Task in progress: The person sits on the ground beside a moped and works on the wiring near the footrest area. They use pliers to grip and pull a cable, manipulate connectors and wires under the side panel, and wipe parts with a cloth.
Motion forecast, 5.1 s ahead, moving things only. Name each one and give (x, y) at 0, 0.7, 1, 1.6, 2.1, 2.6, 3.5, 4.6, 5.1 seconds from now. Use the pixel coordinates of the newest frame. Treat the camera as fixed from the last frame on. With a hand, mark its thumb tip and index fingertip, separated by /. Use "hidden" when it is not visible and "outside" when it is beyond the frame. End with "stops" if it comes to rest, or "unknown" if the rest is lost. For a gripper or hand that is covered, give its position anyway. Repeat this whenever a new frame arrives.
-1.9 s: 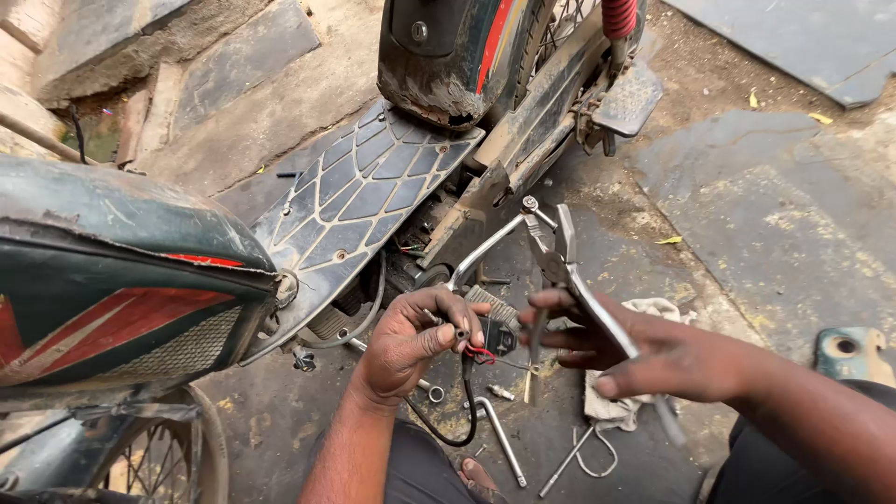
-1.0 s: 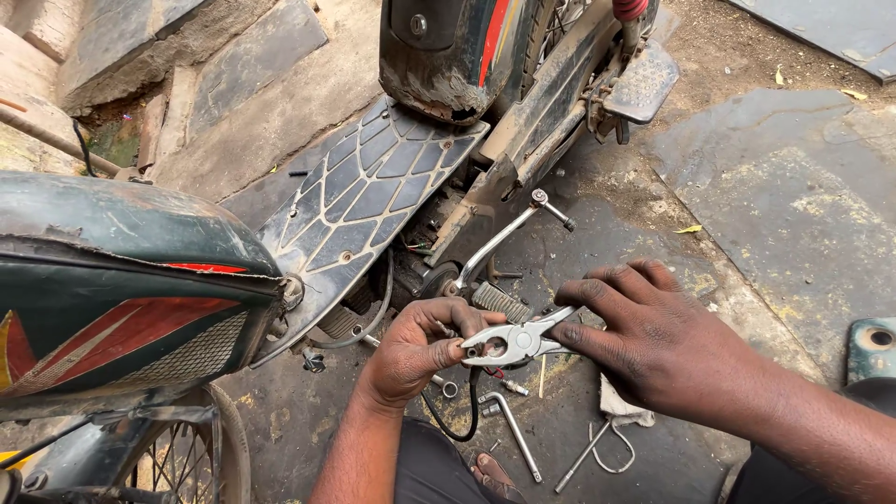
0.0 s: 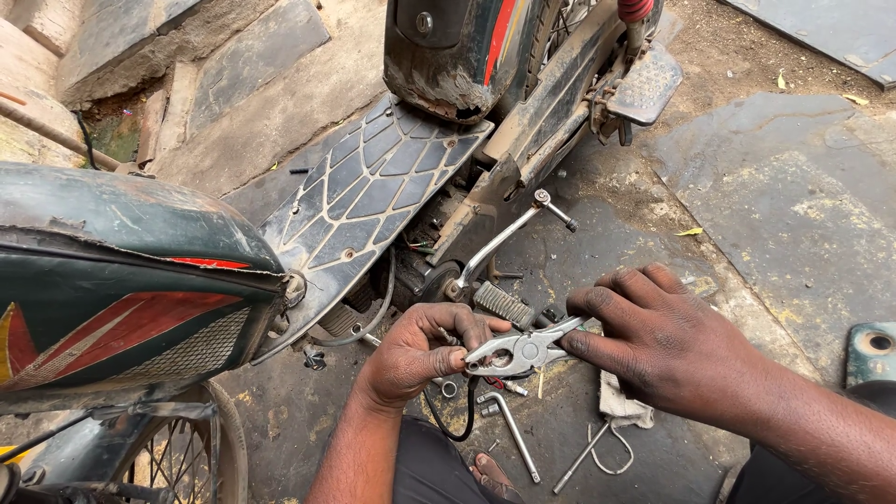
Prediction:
steel combination pliers: (549, 344) (551, 354) (552, 358) (556, 359) (553, 339) (553, 339) (553, 357) (550, 372) (550, 373)
black ignition coil with cable and red wire: (483, 381) (477, 392) (476, 396) (478, 397) (483, 369) (483, 370) (479, 398) (475, 415) (475, 417)
left hand: (461, 363)/(475, 353) (462, 377)/(479, 369) (465, 383)/(481, 375) (464, 384)/(483, 373) (469, 360)/(475, 343) (467, 362)/(472, 344) (463, 387)/(479, 378) (460, 407)/(480, 399) (459, 411)/(476, 403)
right hand: (613, 363)/(566, 336) (605, 360)/(580, 341) (606, 363)/(581, 343) (607, 363)/(583, 348) (597, 347)/(568, 329) (591, 346)/(573, 329) (599, 358)/(576, 340) (597, 367)/(579, 352) (598, 371)/(580, 353)

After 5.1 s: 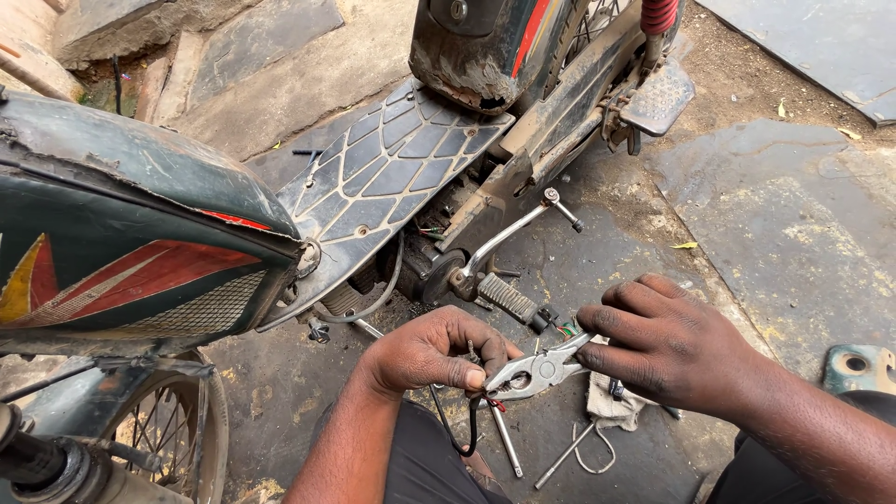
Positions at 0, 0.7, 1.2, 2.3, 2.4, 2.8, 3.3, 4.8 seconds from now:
steel combination pliers: (564, 361) (572, 288) (570, 417) (562, 435) stops
black ignition coil with cable and red wire: (484, 399) (469, 312) (460, 291) (480, 285) (503, 273) (525, 259) (504, 250) (504, 256)
left hand: (475, 389)/(485, 386) (462, 286)/(468, 285) (436, 253)/(443, 251) (424, 280)/(428, 271) (422, 269)/(425, 260) (409, 259)/(409, 214) (416, 231)/(413, 212) (434, 224)/(432, 219)
right hand: (606, 365)/(591, 346) (610, 318)/(581, 298) (579, 403)/(569, 390) (473, 214)/(469, 221) (476, 219)/(477, 226) (502, 229)/(500, 235) (499, 225)/(487, 224) (458, 214)/(459, 208)

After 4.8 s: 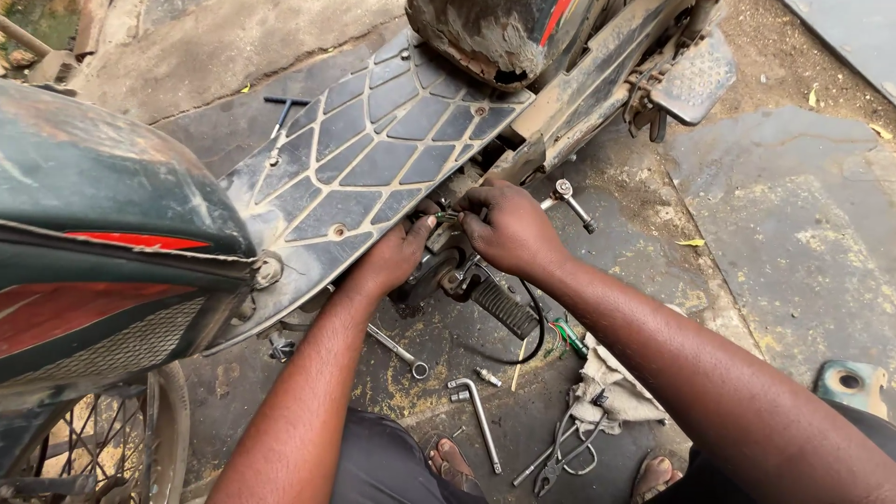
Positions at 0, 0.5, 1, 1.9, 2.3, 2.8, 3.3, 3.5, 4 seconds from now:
black ignition coil with cable and red wire: (515, 273) (524, 283) (533, 293) (497, 273) (495, 262) (496, 265) (495, 263) stops
left hand: (433, 222)/(430, 214) (433, 226)/(433, 219) (433, 228)/(432, 224) (434, 231)/(434, 227) (419, 224)/(404, 205) (429, 232)/(421, 216) (437, 231)/(428, 214) (446, 228)/(442, 211) (444, 219)/(441, 214)
right hand: (464, 219)/(465, 209) (466, 228)/(460, 206) (455, 223)/(451, 207) (455, 229)/(459, 218) (467, 244)/(464, 210) (468, 229)/(468, 217) (466, 224)/(473, 210) stops

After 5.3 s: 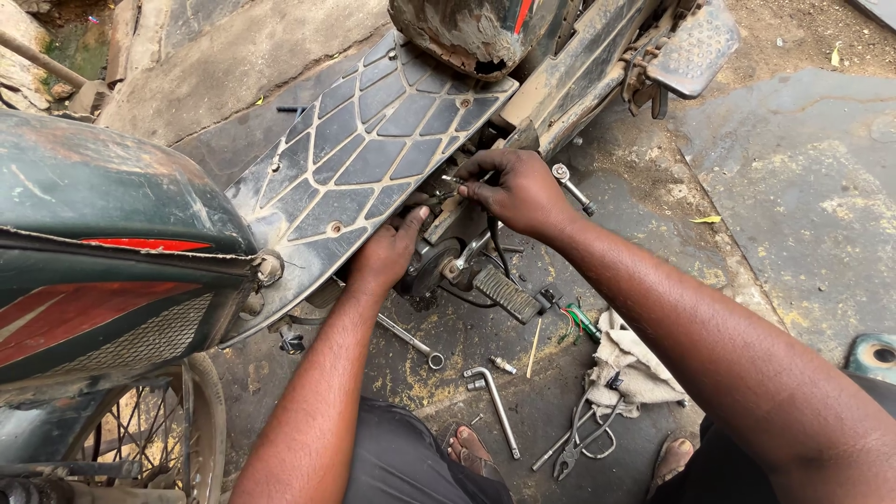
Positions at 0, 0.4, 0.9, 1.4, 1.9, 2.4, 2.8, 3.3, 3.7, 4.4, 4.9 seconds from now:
black ignition coil with cable and red wire: (494, 228) (514, 252) (515, 253) (515, 257) (526, 277) (534, 276) (506, 245) (531, 279) (504, 248) (503, 252) (504, 244)
green wire with metal connector: (431, 203) (438, 202) (440, 202) (436, 204) (435, 206) (438, 203) (443, 197) (442, 202) (451, 206) (435, 210) (435, 210)
left hand: (425, 213)/(419, 207) (428, 209)/(428, 203) (427, 209)/(426, 202) (430, 209)/(432, 202) (434, 214)/(429, 208) (436, 216)/(434, 206) (437, 208)/(434, 203) (435, 212)/(433, 205) (430, 215)/(430, 204) (407, 216)/(395, 220) (416, 208)/(395, 205)
right hand: (463, 191)/(465, 175) (461, 208)/(457, 196) (464, 209)/(466, 194) (462, 205)/(451, 193) (462, 215)/(449, 194) (464, 214)/(456, 199) (462, 204)/(465, 194) (459, 206)/(456, 190) (473, 221)/(465, 198) (505, 226)/(506, 213) (494, 236)/(503, 226)

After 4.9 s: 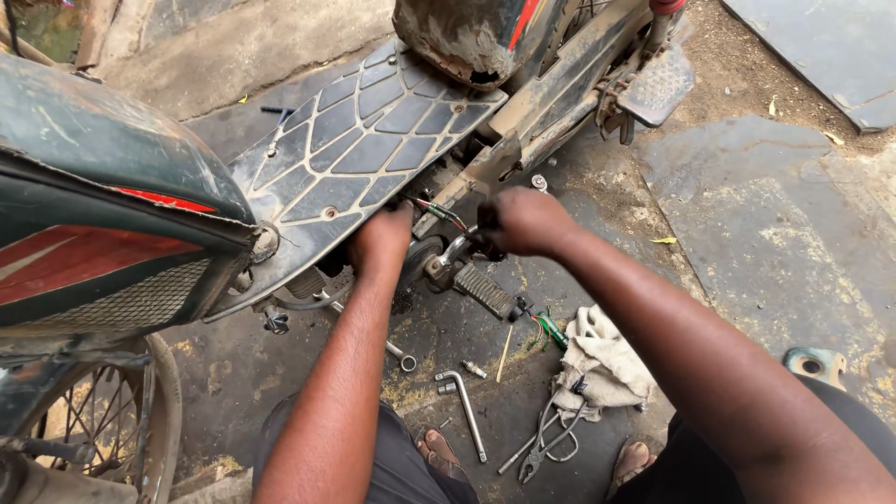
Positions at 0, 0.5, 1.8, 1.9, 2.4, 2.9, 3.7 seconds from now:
black ignition coil with cable and red wire: (491, 244) (496, 223) (465, 250) (464, 251) (461, 257) (463, 255) (469, 227)
left hand: (409, 204)/(387, 201) (406, 190)/(383, 191) (413, 185)/(411, 189) (415, 185)/(412, 189) (417, 187)/(417, 192) (414, 190)/(418, 192) (473, 214)/(474, 196)
right hand: (482, 235)/(491, 227) (463, 210)/(474, 205) (439, 197)/(443, 189) (440, 192)/(443, 186) (434, 195)/(437, 184) (438, 191)/(440, 185) (476, 214)/(475, 202)

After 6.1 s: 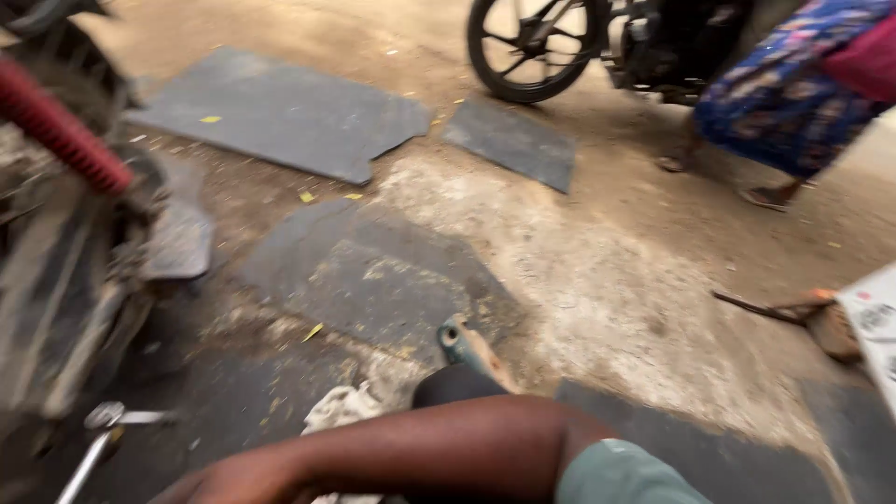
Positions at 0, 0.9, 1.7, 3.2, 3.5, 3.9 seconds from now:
left hand: (77, 469)/(74, 449) outside/(82, 479) outside/(83, 486) stops
right hand: outside (196, 483)/outside (225, 503)/outside (226, 501)/outside outside outside

